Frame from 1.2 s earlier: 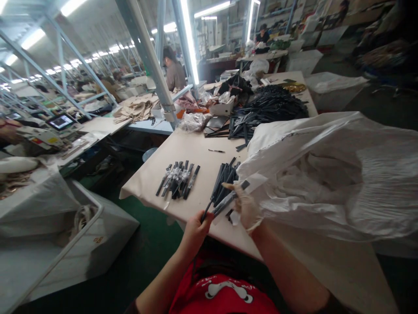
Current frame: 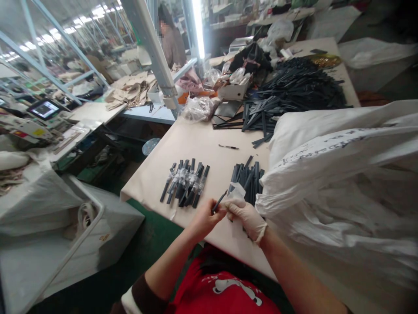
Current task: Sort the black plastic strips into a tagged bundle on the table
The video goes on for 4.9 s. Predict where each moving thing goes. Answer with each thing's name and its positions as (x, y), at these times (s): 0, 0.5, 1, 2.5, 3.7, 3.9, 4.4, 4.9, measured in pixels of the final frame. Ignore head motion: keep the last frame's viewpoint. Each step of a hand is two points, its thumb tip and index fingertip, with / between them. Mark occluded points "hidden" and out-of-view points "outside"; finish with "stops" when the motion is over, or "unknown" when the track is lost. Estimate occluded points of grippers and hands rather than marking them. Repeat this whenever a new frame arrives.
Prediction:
black plastic strip bundle: (218, 203) (273, 300) (295, 292) hidden hidden hidden hidden hidden
handful of black plastic strips: hidden hidden hidden hidden outside outside outside (306, 297)
clear plastic sleeves: (234, 196) (304, 250) outside (260, 198) hidden hidden hidden hidden
left hand: (223, 210)/(218, 213) (286, 298)/(286, 309) outside/(259, 302) unknown
right hand: (227, 202)/(225, 205) (294, 261)/(285, 264) outside/(280, 304) (265, 193)/(261, 200) outside outside outside outside

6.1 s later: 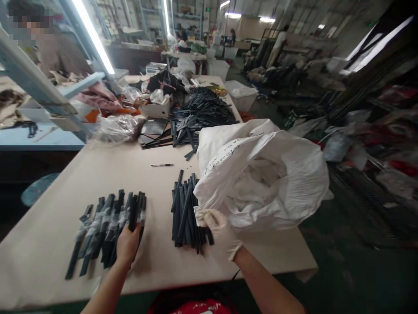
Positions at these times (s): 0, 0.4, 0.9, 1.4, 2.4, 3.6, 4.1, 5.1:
handful of black plastic strips: (133, 218) (152, 220) (252, 245) (254, 308) (222, 309) (105, 233) (234, 258) outside
black plastic strip bundle: hidden hidden hidden (224, 227) (225, 225) (140, 227) (140, 227) hidden
clear plastic sleeves: hidden (242, 200) (264, 300) (306, 285) (270, 304) hidden hidden hidden
clear plastic sleeves: hidden hidden hidden hidden hidden (258, 197) (248, 292) outside
left hand: (139, 224)/(136, 230) (161, 229)/(156, 233) (273, 264)/(261, 254) outside/(265, 309) outside/(232, 311) (118, 234)/(118, 236) (254, 261)/(245, 266) outside
right hand: (210, 214)/(203, 212) (241, 197)/(244, 198) (276, 312)/(259, 304) (314, 279)/(298, 285) outside (259, 201)/(261, 202) (255, 301)/(242, 294) outside

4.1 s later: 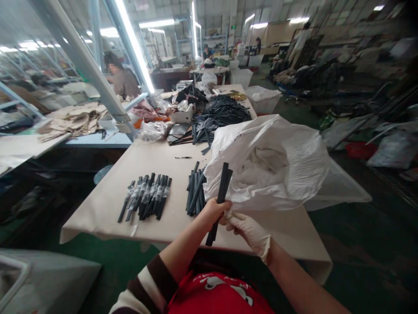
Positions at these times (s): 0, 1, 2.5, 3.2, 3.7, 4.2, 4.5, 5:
handful of black plastic strips: (220, 199) (210, 250) (198, 228) (148, 185) (174, 192) (209, 200) (238, 208) (221, 214)
black plastic strip bundle: hidden (231, 244) (222, 216) hidden hidden hidden hidden hidden
clear plastic sleeves: (227, 217) (248, 220) (224, 217) hidden hidden hidden hidden hidden
clear plastic sleeves: hidden hidden hidden hidden (258, 168) (231, 220) (243, 230) (245, 224)
left hand: (233, 200)/(229, 207) (223, 267)/(221, 273) (207, 233)/(203, 239) (153, 188)/(153, 194) unknown
right hand: (227, 217)/(223, 219) (248, 214)/(247, 226) (208, 223)/(204, 230) (224, 170)/(222, 171) (256, 170)/(260, 173) (231, 217)/(228, 218) (247, 214)/(235, 214) (242, 226)/(238, 231)

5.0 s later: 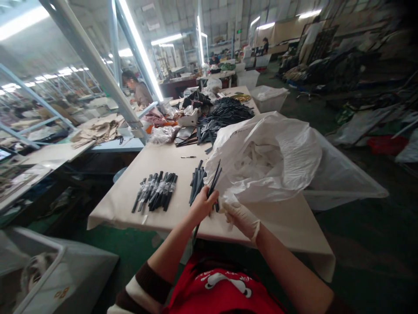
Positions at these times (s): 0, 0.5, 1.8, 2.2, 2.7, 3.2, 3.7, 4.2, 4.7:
handful of black plastic strips: (209, 196) (217, 209) (156, 195) (161, 178) (183, 182) (206, 202) (205, 206) (203, 211) (202, 186)
clear plastic sleeves: (227, 202) (235, 190) (184, 188) (180, 176) (197, 176) (224, 179) (213, 194) (221, 200) (210, 190)
left hand: (217, 194)/(215, 198) (218, 218)/(216, 227) (160, 189)/(159, 197) (161, 176)/(163, 181) (181, 185)/(184, 192) (203, 211)/(207, 220) (202, 212)/(204, 225) (200, 215)/(200, 229) (202, 192)/(201, 198)
right hand: (223, 203)/(222, 209) (235, 185)/(233, 192) (182, 179)/(179, 182) (183, 166)/(178, 165) (197, 172)/(200, 180) (220, 176)/(221, 187) (207, 196)/(211, 204) (212, 198)/(214, 219) (207, 183)/(204, 209)

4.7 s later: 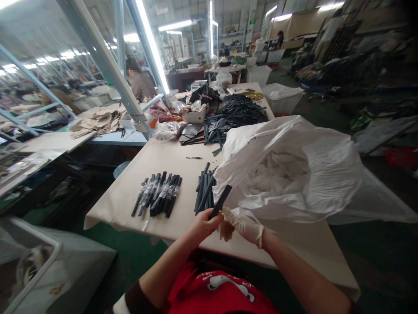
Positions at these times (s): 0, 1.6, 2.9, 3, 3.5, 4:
handful of black plastic strips: (218, 206) (233, 223) (170, 181) (170, 181) hidden hidden
clear plastic sleeves: (231, 215) (237, 226) hidden hidden hidden hidden
bunch of clear plastic sleeves: hidden hidden (258, 166) (264, 165) (256, 213) (253, 212)
left hand: (219, 214)/(217, 219) (220, 239)/(218, 248) (202, 178)/(204, 178) (213, 182)/(216, 186) (267, 206)/(265, 206) (267, 216)/(264, 219)
right hand: (229, 206)/(223, 238) (236, 220)/(221, 217) (253, 167)/(256, 171) (259, 165)/(261, 170) (256, 217)/(249, 216) (259, 219)/(250, 220)

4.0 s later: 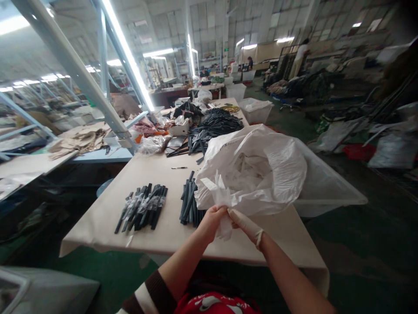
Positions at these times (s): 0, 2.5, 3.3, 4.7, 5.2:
handful of black plastic strips: hidden (185, 191) (173, 191) (179, 213) (167, 214)
black plastic strip bundle: hidden hidden hidden (201, 206) (188, 207)
bunch of clear plastic sleeves: (221, 208) (213, 191) (197, 204) (206, 207) (185, 204)
left hand: (229, 208)/(230, 211) (185, 189)/(183, 186) (176, 201)/(177, 204) (183, 227)/(184, 224) (171, 223)/(172, 230)
right hand: (226, 212)/(222, 216) (212, 197)/(214, 192) (198, 191)/(198, 191) (188, 222)/(189, 230) unknown

